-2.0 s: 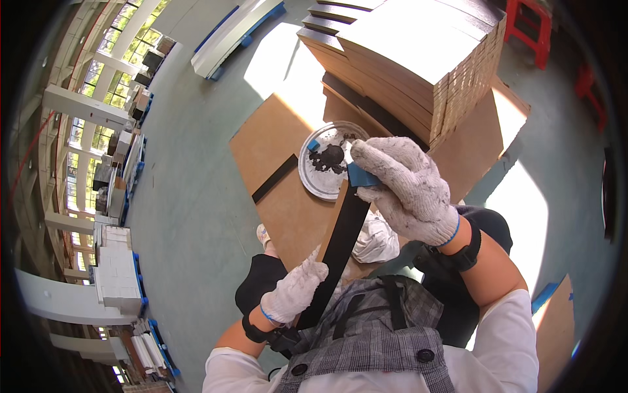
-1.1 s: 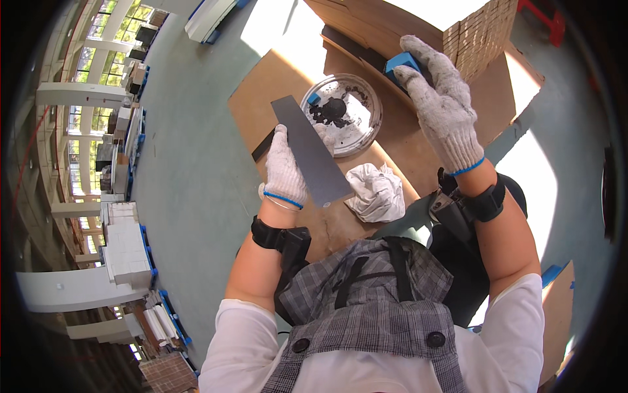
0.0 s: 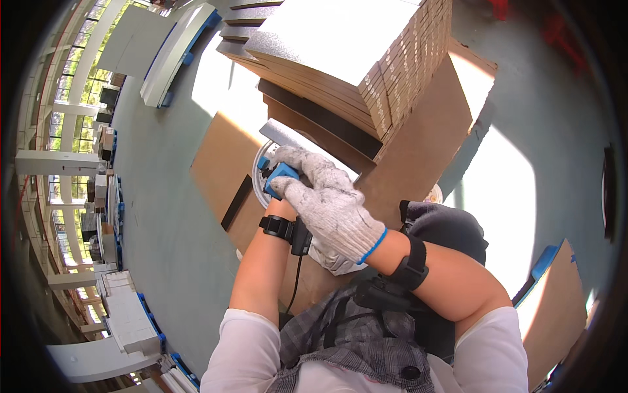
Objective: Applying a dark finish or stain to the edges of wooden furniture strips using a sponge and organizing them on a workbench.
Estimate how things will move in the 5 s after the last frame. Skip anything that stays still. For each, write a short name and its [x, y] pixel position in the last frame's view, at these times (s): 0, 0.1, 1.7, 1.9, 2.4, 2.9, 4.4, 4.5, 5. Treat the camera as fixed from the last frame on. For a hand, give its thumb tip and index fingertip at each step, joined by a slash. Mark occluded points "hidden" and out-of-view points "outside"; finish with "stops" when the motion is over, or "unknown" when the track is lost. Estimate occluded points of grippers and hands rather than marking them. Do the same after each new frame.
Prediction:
blue sponge block: [281, 180] [256, 194] [317, 174] [343, 181] [403, 191] [384, 184] [336, 84] [357, 73] [338, 118]
dark-faced wooden strip: [312, 149] [300, 149] [325, 140] stops
dark-faced wooden strip: [237, 202] [237, 202] [237, 202] [237, 202] [250, 213] [226, 230] [332, 268] [318, 289] [341, 283]
left hand: [286, 151]/[295, 145] [287, 150]/[287, 145] [290, 172]/[276, 167] [262, 207]/[246, 204] [273, 214]/[259, 200] [246, 201]/[261, 186] [332, 232]/[343, 220] [332, 243]/[338, 228] [356, 253]/[350, 230]
right hand: [281, 185]/[285, 158] [260, 197]/[264, 170] [316, 175]/[317, 153] [346, 179]/[343, 161] [402, 190]/[400, 170] [385, 179]/[378, 164] [354, 78]/[334, 71] [371, 74]/[351, 65] [356, 110]/[332, 109]

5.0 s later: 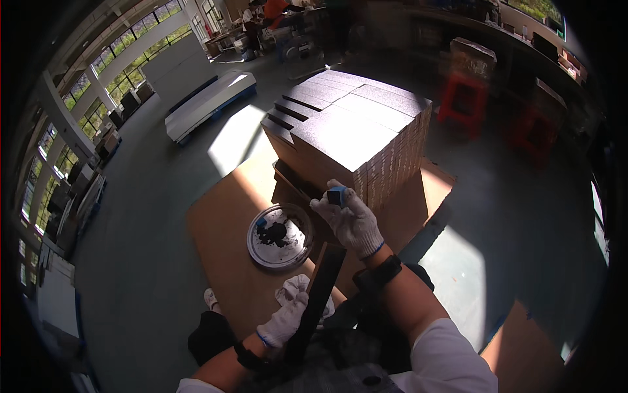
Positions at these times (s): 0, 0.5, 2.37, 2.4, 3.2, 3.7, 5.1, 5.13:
blue sponge block: [337, 196] [375, 187] [367, 220] [369, 217] [370, 216] [359, 219] stops
dark-faced wooden strip: [316, 300] [275, 310] [280, 314] [279, 312] [279, 308] [275, 308] [280, 306] [281, 307]
left hand: [320, 314]/[318, 295] [261, 292]/[288, 296] [262, 305]/[282, 305] [263, 304]/[284, 304] [262, 299]/[285, 300] [258, 299]/[279, 299] [262, 297]/[283, 295] [263, 297]/[283, 296]
right hand: [351, 194]/[335, 189] [388, 183]/[376, 184] [372, 215]/[367, 216] [375, 214]/[370, 216] [375, 213]/[371, 213] [366, 215]/[361, 213] stops

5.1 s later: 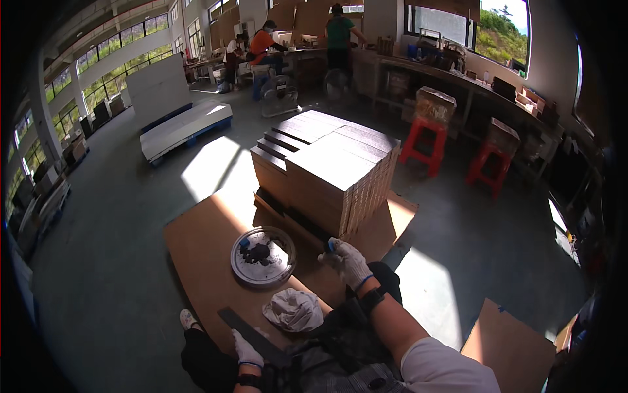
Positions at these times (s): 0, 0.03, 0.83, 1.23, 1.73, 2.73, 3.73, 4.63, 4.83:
blue sponge block: [331, 246] [331, 246] [360, 234] [358, 231] [362, 232] [339, 262] [312, 288] [309, 292] [306, 292]
dark-faced wooden strip: [253, 337] [254, 338] [263, 344] [259, 343] [263, 339] [283, 353] [294, 359] stops
left hand: [231, 330]/[252, 329] [232, 330]/[252, 329] [238, 337]/[265, 330] [235, 337]/[261, 327] [238, 334]/[266, 325] [258, 354]/[297, 354] [279, 361]/[305, 364] [274, 364]/[307, 366] [278, 366]/[309, 369]
right hand: [336, 245]/[332, 242] [336, 246]/[332, 243] [368, 229]/[362, 233] [366, 226]/[359, 229] [370, 224]/[361, 229] [350, 252]/[330, 255] [316, 298]/[307, 267] [314, 302]/[302, 271] [312, 302]/[300, 271]

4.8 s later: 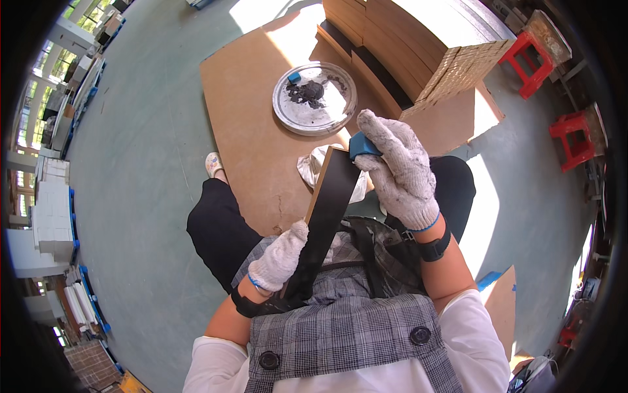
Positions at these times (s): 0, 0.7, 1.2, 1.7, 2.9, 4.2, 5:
blue sponge block: [363, 146] [384, 135] [350, 145] [392, 128] [398, 130] [402, 134] [402, 137]
dark-faced wooden strip: [322, 223] [319, 223] [325, 223] [320, 222] [317, 219] [303, 227] [315, 225]
left hand: [302, 225]/[332, 235] [298, 223]/[329, 230] [301, 226]/[325, 234] [298, 219]/[330, 234] [295, 217]/[324, 225] [281, 208]/[316, 221] [294, 208]/[324, 214]
right hand: [365, 161]/[364, 118] [391, 147]/[391, 107] [358, 157]/[353, 112] [412, 122]/[385, 111] [413, 128]/[391, 122] [417, 128]/[400, 127] [416, 132]/[401, 129]

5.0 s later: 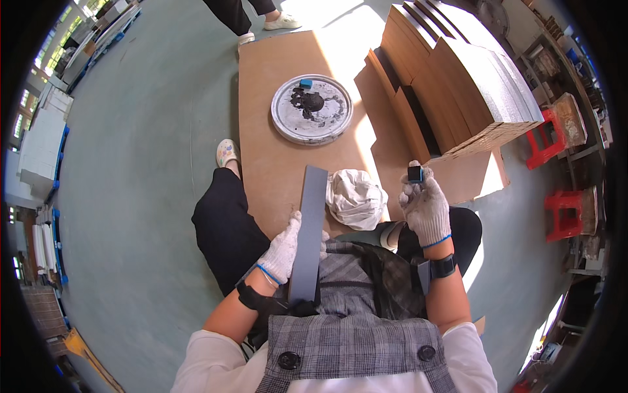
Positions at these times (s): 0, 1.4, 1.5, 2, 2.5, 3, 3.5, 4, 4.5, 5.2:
blue sponge block: [415, 174] [349, 125] [349, 125] [348, 129] [363, 128] [391, 143] [391, 151] [383, 153] [401, 148] [394, 153]
dark-faced wooden strip: [309, 236] [311, 232] [310, 231] [310, 228] [325, 232] [340, 231] [336, 233] stops
left hand: [293, 213]/[320, 228] [288, 221]/[324, 237] [287, 221]/[323, 238] [287, 221]/[323, 240] [304, 223]/[335, 240] [321, 221]/[349, 241] [317, 223]/[344, 246] [317, 230]/[340, 249] [312, 225]/[342, 247] [315, 223]/[344, 247]
right hand: [429, 172]/[416, 166] [357, 130]/[349, 115] [356, 131]/[348, 116] [356, 133]/[346, 119] [371, 125]/[365, 127] [402, 138]/[394, 131] [394, 166]/[397, 132] [384, 171]/[385, 133] [398, 162]/[406, 130] [409, 144]/[394, 145]

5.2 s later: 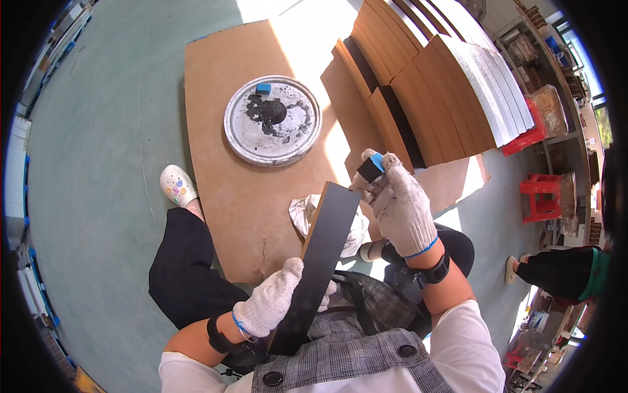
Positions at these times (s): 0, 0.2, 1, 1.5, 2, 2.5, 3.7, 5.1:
blue sponge block: [372, 168] [370, 168] [368, 176] [378, 164] [403, 143] [411, 145] [491, 125] hidden
dark-faced wooden strip: [316, 266] [315, 266] [317, 267] [315, 267] [268, 217] [258, 195] [321, 112] [320, 98]
left hand: [293, 260]/[326, 274] [292, 258]/[326, 274] [296, 261]/[327, 277] [293, 259]/[326, 275] [228, 184]/[280, 190] [221, 161]/[257, 161] [299, 95]/[302, 98] [286, 104]/[286, 104]
right hand: [390, 158]/[372, 157] [387, 156]/[372, 165] [355, 190]/[378, 158] [368, 174]/[389, 147] [407, 144]/[413, 124] [413, 143]/[420, 127] [505, 132]/[501, 128] [511, 163]/[503, 154]

